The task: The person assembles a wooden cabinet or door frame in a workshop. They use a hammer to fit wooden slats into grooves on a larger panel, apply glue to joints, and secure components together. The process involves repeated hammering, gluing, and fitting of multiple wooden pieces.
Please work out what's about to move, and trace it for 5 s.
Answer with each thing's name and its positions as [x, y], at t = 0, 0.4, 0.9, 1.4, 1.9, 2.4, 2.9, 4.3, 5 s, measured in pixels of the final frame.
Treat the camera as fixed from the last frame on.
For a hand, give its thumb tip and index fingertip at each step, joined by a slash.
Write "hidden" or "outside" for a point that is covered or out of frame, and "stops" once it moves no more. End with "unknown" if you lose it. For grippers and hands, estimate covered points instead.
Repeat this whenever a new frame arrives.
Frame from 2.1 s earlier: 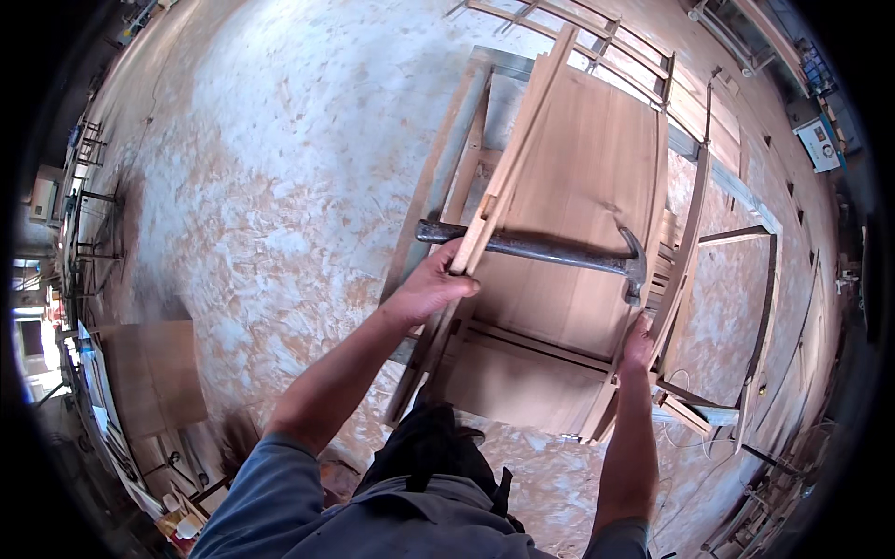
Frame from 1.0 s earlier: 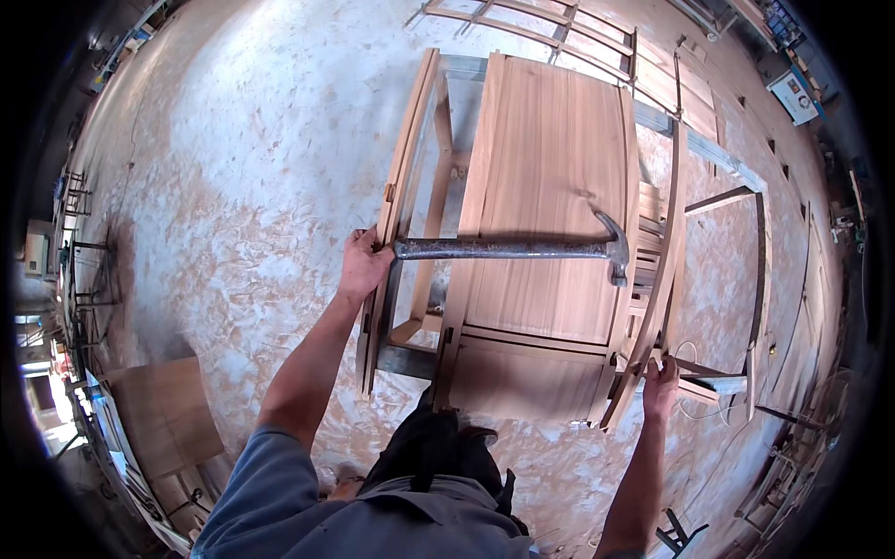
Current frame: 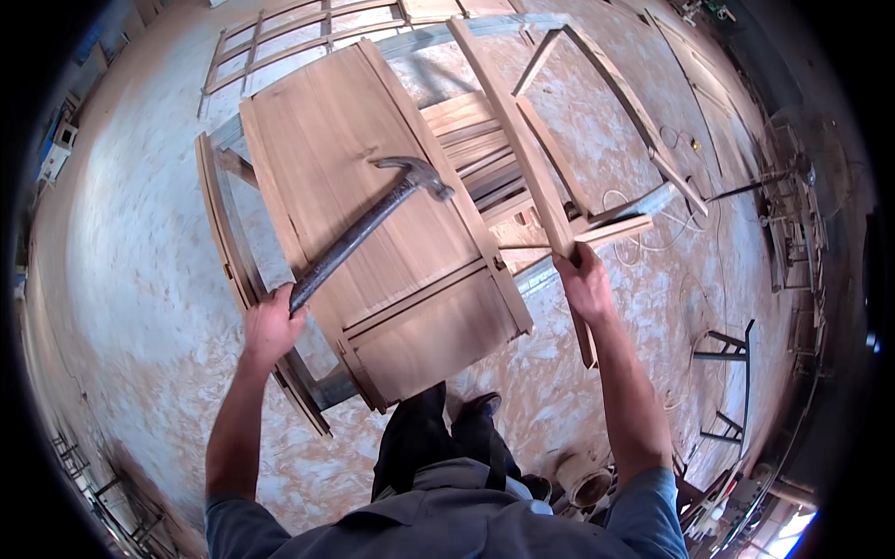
long grooved wooden rail: [529, 161] [560, 230] [601, 482] [645, 539] outside outside outside outside outside
claw hammer: [364, 228] [371, 209] [427, 282] stops
left hand: [302, 310]/[291, 288] [388, 300]/[361, 283] [588, 495]/[592, 478] [644, 552]/[660, 540] outside outside outside outside outside
right hand: [560, 257]/[568, 255] [560, 388]/[572, 368] [574, 522]/[600, 515] outside outside outside outside outside outside

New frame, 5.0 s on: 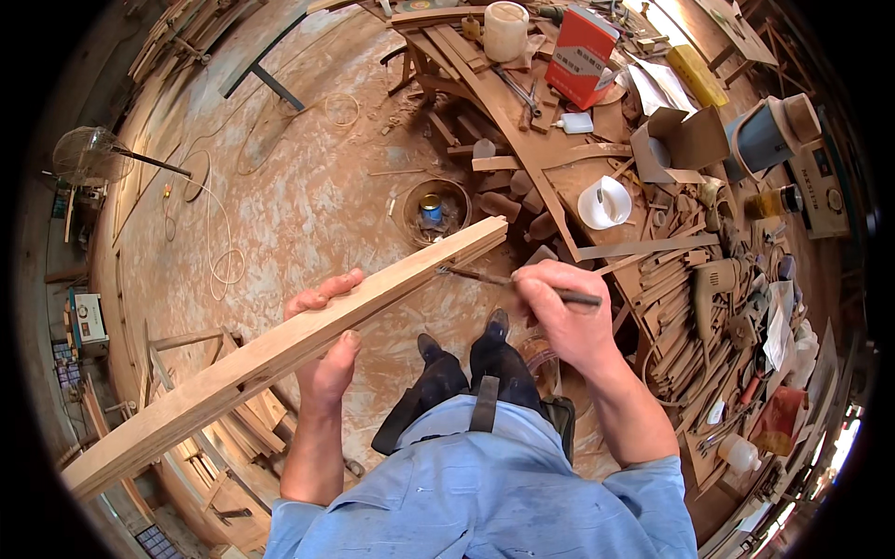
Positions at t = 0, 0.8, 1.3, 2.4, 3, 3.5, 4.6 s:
long grooved wooden rail: [287, 342] [285, 313] [309, 293] [297, 241] [309, 242] [306, 245] [290, 253]
thin dark glue brush: [517, 285] [514, 276] [641, 218] [657, 179] [410, 243] [359, 282] [353, 267]
left hand: [358, 335]/[322, 297] [348, 303]/[323, 271] [345, 293]/[322, 262] [423, 287]/[407, 264] [435, 308]/[423, 280] [429, 307]/[420, 289] [424, 309]/[412, 282]
right hand: [522, 285]/[516, 285] [524, 280]/[515, 278] [665, 220]/[650, 222] [700, 183]/[689, 182] [457, 264]/[448, 249] [422, 342]/[401, 317] [409, 326]/[398, 305]

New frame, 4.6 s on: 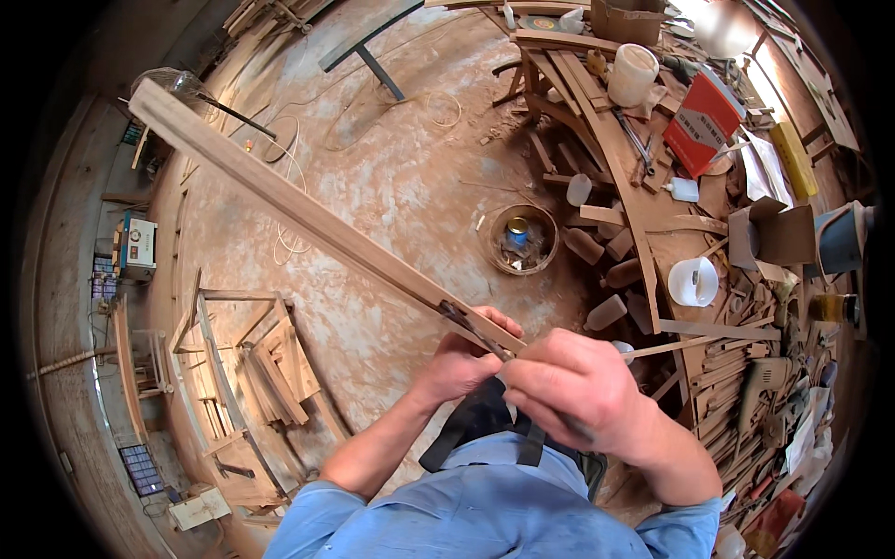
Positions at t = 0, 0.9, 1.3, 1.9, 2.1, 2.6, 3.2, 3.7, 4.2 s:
long grooved wooden rail: [385, 266] [399, 306] [367, 320] [300, 375] [280, 385] [221, 421] [226, 428] [241, 428] [238, 422]
thin dark glue brush: [503, 355] [754, 310] [717, 292] hidden hidden hidden hidden hidden hidden
left hand: [510, 355]/[505, 325] [463, 338]/[453, 300] [378, 330]/[370, 297] [323, 390]/[328, 374] [310, 412]/[313, 397] [229, 425]/[234, 424] [224, 418]/[226, 423] [235, 419]/[237, 421] [232, 413]/[238, 421]
right hand: [512, 390]/[511, 373] [773, 307]/[764, 311] [738, 291]/[727, 296] [488, 417]/[477, 365] [437, 434]/[420, 403] [303, 438]/[300, 420] [256, 400]/[254, 383] [238, 374]/[235, 362] [230, 372]/[218, 370]

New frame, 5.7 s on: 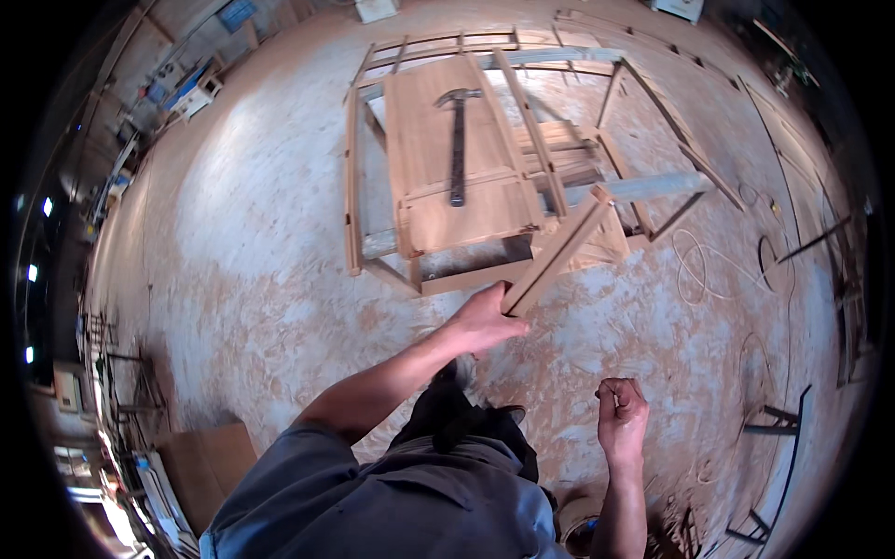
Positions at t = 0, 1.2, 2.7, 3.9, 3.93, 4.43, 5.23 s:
claw hammer: [459, 144] [459, 144] [382, 206] [393, 295] [396, 299] [412, 332] [416, 329]
short wooden rail with tenons: [557, 253] [286, 171] [273, 172] [261, 144] [259, 142] [284, 179] [299, 176]
left hand: [526, 327]/[515, 297] [277, 196]/[301, 205] [281, 194]/[296, 205] [286, 152]/[294, 157] [286, 154]/[293, 158] [323, 204]/[325, 193] [339, 215]/[342, 201]
right hand: [601, 391]/[604, 391] [481, 190]/[498, 171] [383, 223]/[391, 232] [391, 305]/[399, 314] [392, 307]/[400, 316] [403, 341]/[411, 349] [406, 338]/[414, 345]

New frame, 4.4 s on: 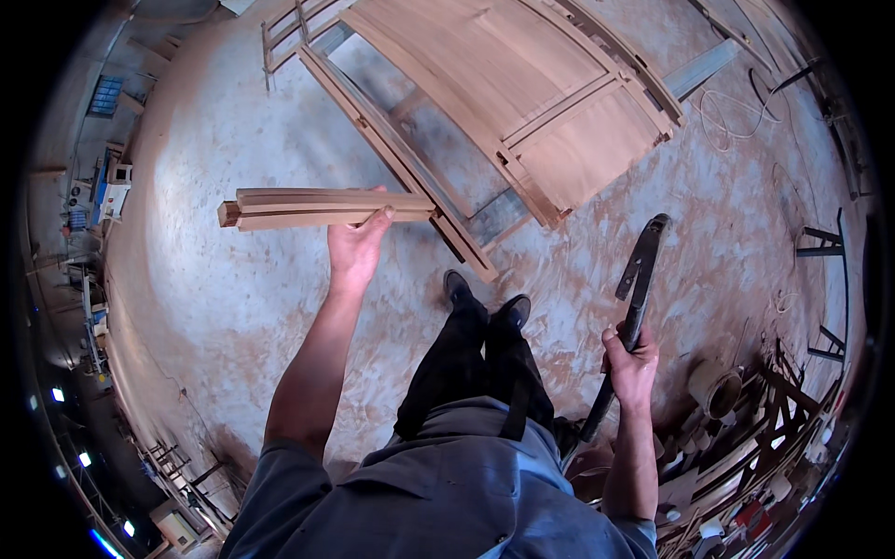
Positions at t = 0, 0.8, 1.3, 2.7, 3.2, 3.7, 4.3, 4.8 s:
claw hammer: [632, 321] [628, 316] [648, 273] [600, 184] [581, 141] [559, 111] [595, 139] [595, 139]
short wooden rail with tenons: [329, 208] [368, 186] [377, 185] [354, 195] [357, 182] [357, 182] [357, 182] hidden
left hand: [387, 208]/[376, 190] [418, 212]/[411, 189] [426, 214]/[421, 193] [434, 220]/[425, 199] [422, 253]/[397, 218] [370, 333]/[351, 309] [343, 289]/[336, 271] [364, 231]/[370, 214]
right hand: [606, 330]/[616, 334] [603, 325]/[612, 326] [623, 299]/[632, 291] [588, 194]/[606, 175] [575, 161]/[591, 141] [562, 133]/[577, 117] [592, 206]/[597, 200] [459, 428]/[455, 429]

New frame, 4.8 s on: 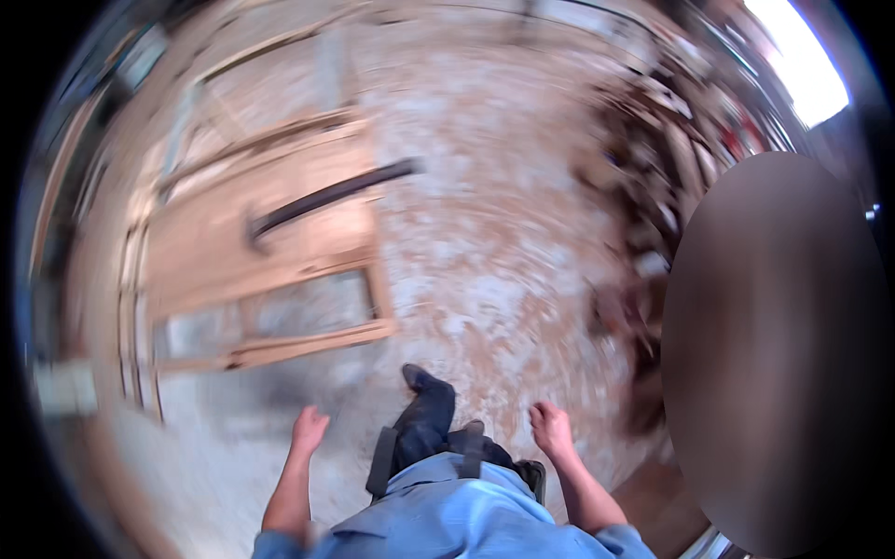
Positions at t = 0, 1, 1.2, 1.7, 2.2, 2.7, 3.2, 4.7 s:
left hand: [325, 421]/[314, 410] [549, 402]/[550, 390] [561, 438]/[561, 434] [589, 499]/[589, 493] [587, 549]/[590, 539] [581, 558]/[582, 552] outside outside
right hand: [529, 408]/[531, 412] outside outside outside outside outside outside outside

